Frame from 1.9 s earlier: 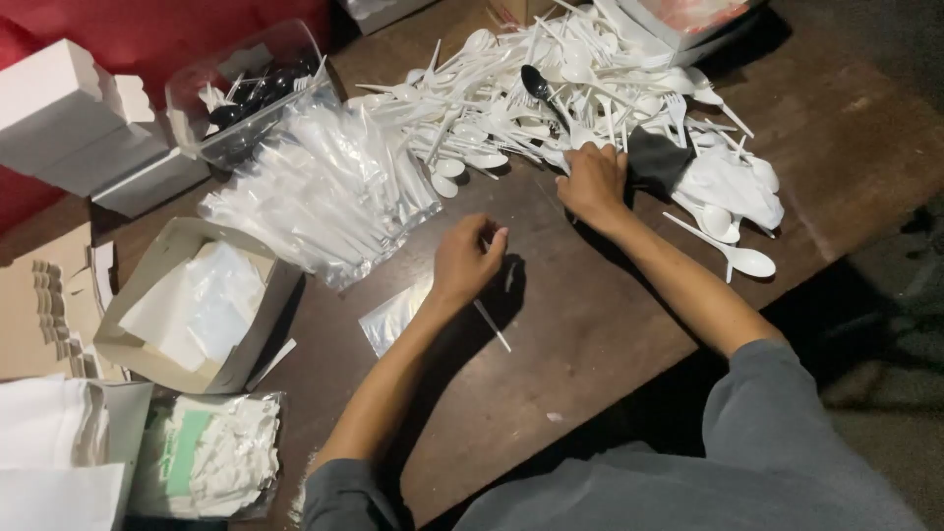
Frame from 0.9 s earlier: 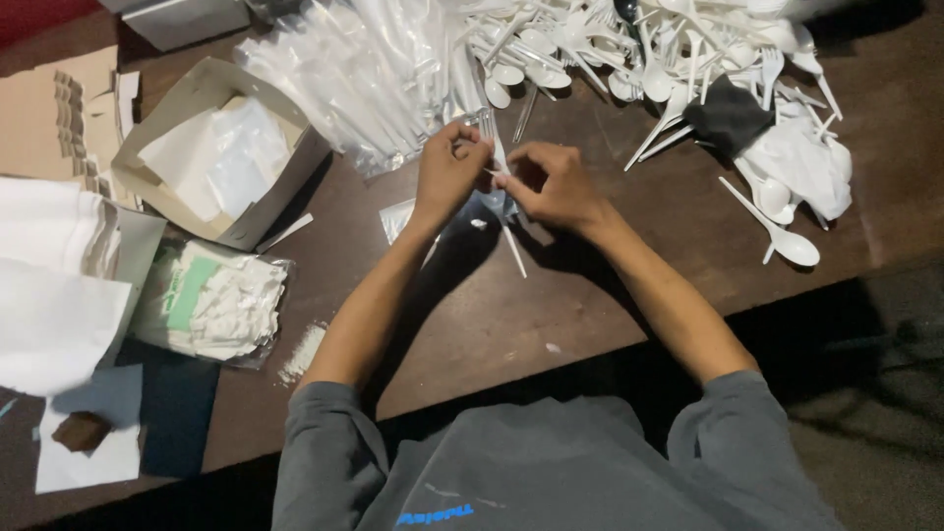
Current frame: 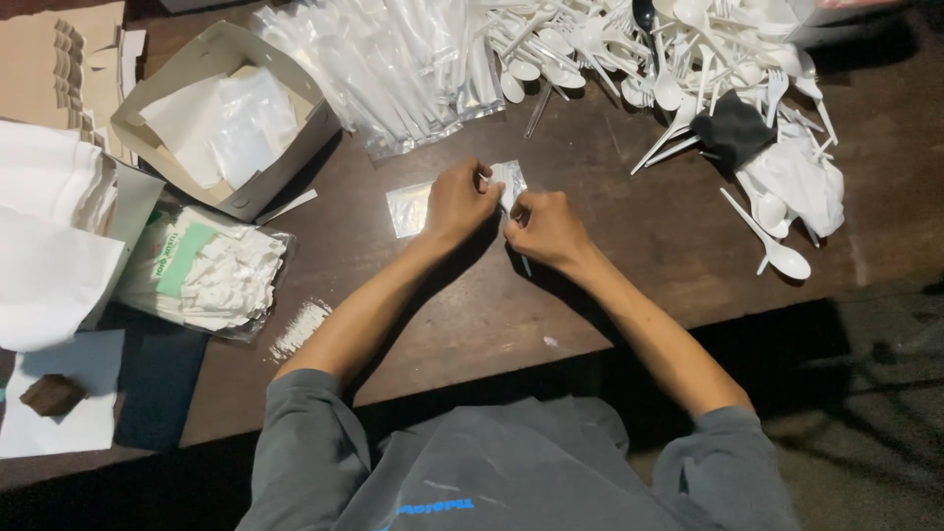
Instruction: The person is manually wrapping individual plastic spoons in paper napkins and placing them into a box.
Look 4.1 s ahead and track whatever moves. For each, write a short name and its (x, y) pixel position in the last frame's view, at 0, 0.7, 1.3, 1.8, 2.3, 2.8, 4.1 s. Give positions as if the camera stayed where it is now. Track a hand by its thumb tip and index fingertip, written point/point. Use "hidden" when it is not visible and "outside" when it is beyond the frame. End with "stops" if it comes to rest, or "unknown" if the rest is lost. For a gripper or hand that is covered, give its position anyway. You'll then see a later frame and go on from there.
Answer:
white paper-wrapped toothpick: hidden hidden hidden hidden hidden (212, 248) (401, 190)
left hand: (498, 186)/(488, 178) (313, 143)/(311, 147) (178, 241)/(182, 229) (164, 233)/(180, 229) (144, 233)/(163, 229) (166, 232)/(170, 226) (263, 205)/(264, 197)
right hand: (511, 224)/(510, 218) (362, 205)/(371, 201) (226, 283)/(217, 257) (221, 287)/(224, 267) (211, 276)/(210, 276) (221, 232)/(232, 239) (416, 163)/(400, 155)

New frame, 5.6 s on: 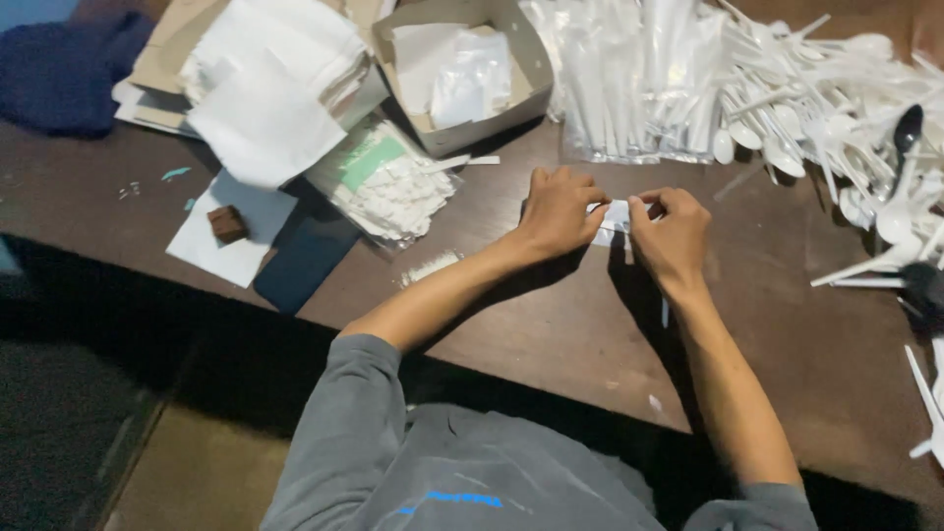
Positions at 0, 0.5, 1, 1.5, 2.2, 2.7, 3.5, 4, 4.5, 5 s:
white plastic spoon: (665, 307) (665, 307) (665, 307) (665, 307) (674, 276) (678, 259) (671, 257) (619, 285) (621, 288) (629, 296)
white paper napkin: (265, 121) (265, 121) (256, 128) (373, 79) (618, 237) (600, 299) (634, 303) (619, 296) stops
left hand: (606, 210)/(603, 205) (207, 103)/(217, 92) (233, 148)/(222, 146) (322, 105)/(322, 105) (584, 237)/(604, 205) (585, 268)/(586, 256) (635, 276)/(632, 261) (613, 245)/(608, 237) (618, 255)/(610, 242) (616, 258)/(610, 244)
right hand: (634, 200)/(641, 201) (403, 142)/(417, 129) (315, 136)/(321, 101) (441, 101)/(439, 77) (647, 276)/(646, 275) (670, 270)/(673, 275) (675, 274)/(678, 262) (637, 298)/(633, 284) (630, 303)/(632, 298) (649, 275)/(663, 272)

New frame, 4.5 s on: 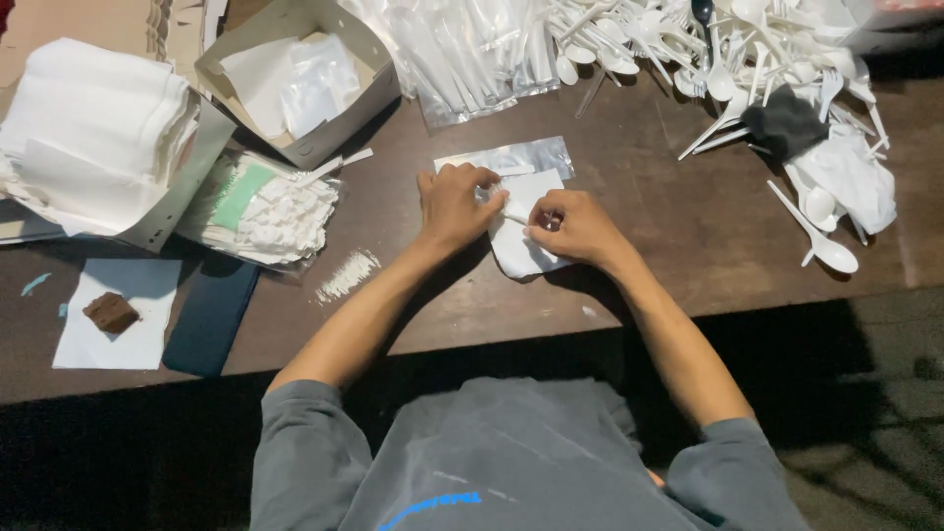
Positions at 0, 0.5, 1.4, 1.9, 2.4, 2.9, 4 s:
left hand: (506, 191)/(496, 183) (507, 196)/(498, 186) (496, 186)/(490, 181) (509, 212)/(515, 202) (505, 221)/(515, 201) (505, 218)/(512, 195) (503, 202)/(507, 184)
right hand: (533, 230)/(534, 225) (544, 201)/(555, 194) (520, 229)/(519, 224) (526, 209)/(529, 199) (529, 215)/(526, 200) (522, 223)/(527, 211) (543, 204)/(534, 189)

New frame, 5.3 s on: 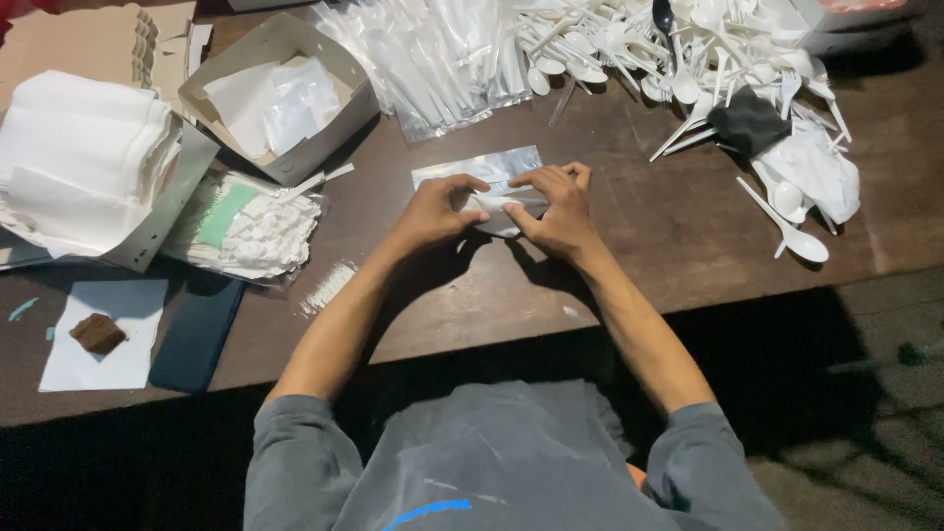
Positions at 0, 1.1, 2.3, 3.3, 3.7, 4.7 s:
clear plastic sleeve: (478, 170) (478, 170) (478, 170) (458, 182) (453, 178) (443, 93)
left hand: (488, 215)/(488, 185) (487, 196)/(468, 150) (491, 207)/(490, 193) (422, 179)/(406, 161) (428, 187)/(418, 180) (448, 62)/(449, 57)
right hand: (505, 207)/(510, 189) (517, 196)/(511, 197) (513, 208)/(516, 209) (499, 177)/(496, 166) (489, 183)/(489, 181) (456, 71)/(461, 66)

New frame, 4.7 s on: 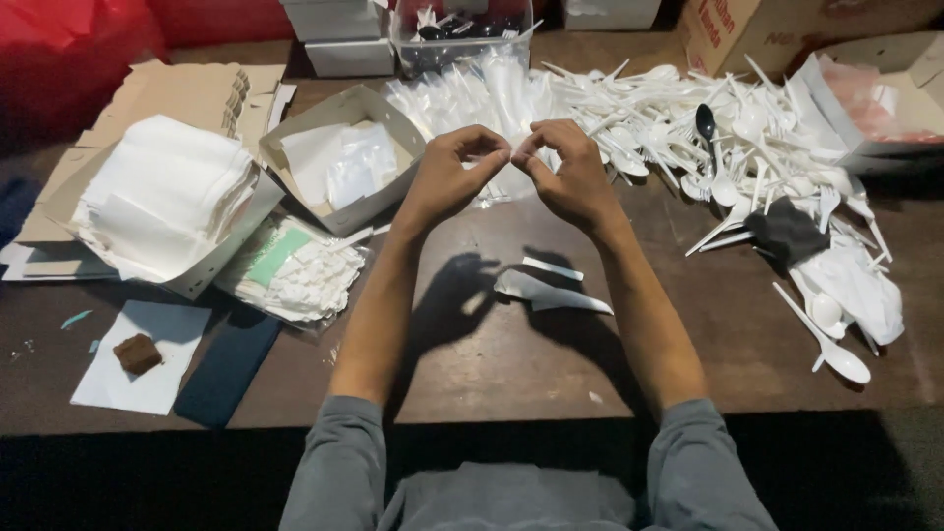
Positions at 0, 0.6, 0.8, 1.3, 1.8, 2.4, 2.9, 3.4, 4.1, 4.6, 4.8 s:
clear plastic sleeve: (504, 180) (500, 186) (505, 193) (520, 153) (524, 161) (542, 153) (547, 148) (512, 185) (508, 183) (501, 175) (494, 174)
left hand: (511, 153)/(512, 148) (525, 149)/(517, 136) (520, 164)/(524, 135) (523, 188)/(513, 131) (513, 174)/(505, 158) (512, 167)/(507, 162) (495, 171)/(489, 157) (526, 166)/(522, 140) (510, 142)/(528, 133) (507, 165)/(516, 136) (503, 160)/(506, 135)
right hand: (516, 159)/(521, 155) (519, 146)/(529, 143) (530, 135)/(532, 142) (556, 136)/(543, 120) (570, 127)/(568, 128) (587, 127)/(595, 134) (607, 117)/(623, 132) (528, 150)/(540, 151) (517, 151)/(531, 153) (516, 155)/(529, 158) (531, 147)/(542, 121)

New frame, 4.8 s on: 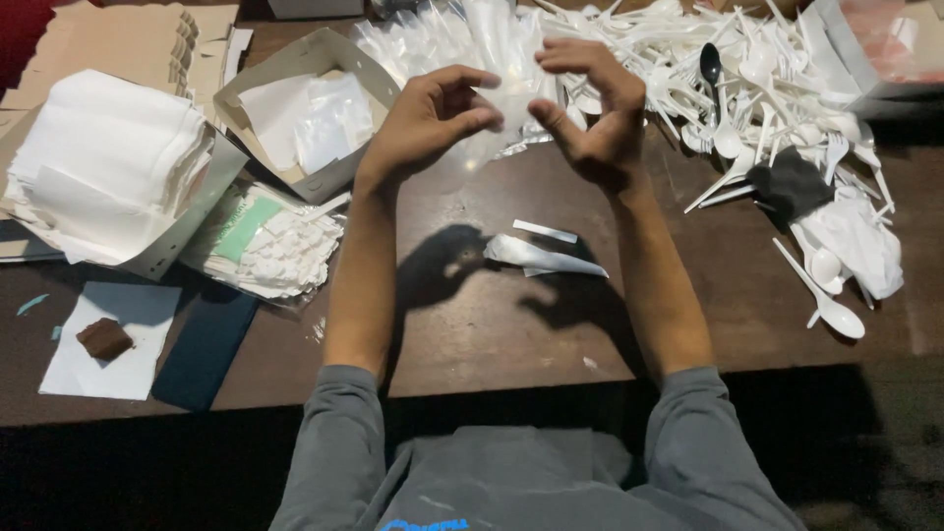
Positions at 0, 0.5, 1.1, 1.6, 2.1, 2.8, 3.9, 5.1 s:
white paper napkin: (541, 258) (546, 260) (537, 253) (661, 36) (626, 37) (620, 45) (542, 93) (519, 108)
clear plastic sleeve: (487, 133) (493, 135) (497, 139) (502, 133) (509, 132) (510, 132) (518, 117) (509, 123)
left hand: (496, 116)/(499, 86) (504, 122)/(487, 112) (506, 128)/(494, 116) (517, 120)/(509, 114) (520, 126)/(520, 115) (520, 121)/(522, 106) (521, 108)/(530, 82) (513, 124)/(516, 86)
right hand: (530, 101)/(542, 69) (519, 249)/(523, 235) (517, 252)/(523, 239) outside/(711, 9) (647, 14)/(672, 14) (646, 8)/(660, 25) (520, 106)/(546, 92) (539, 100)/(540, 94)

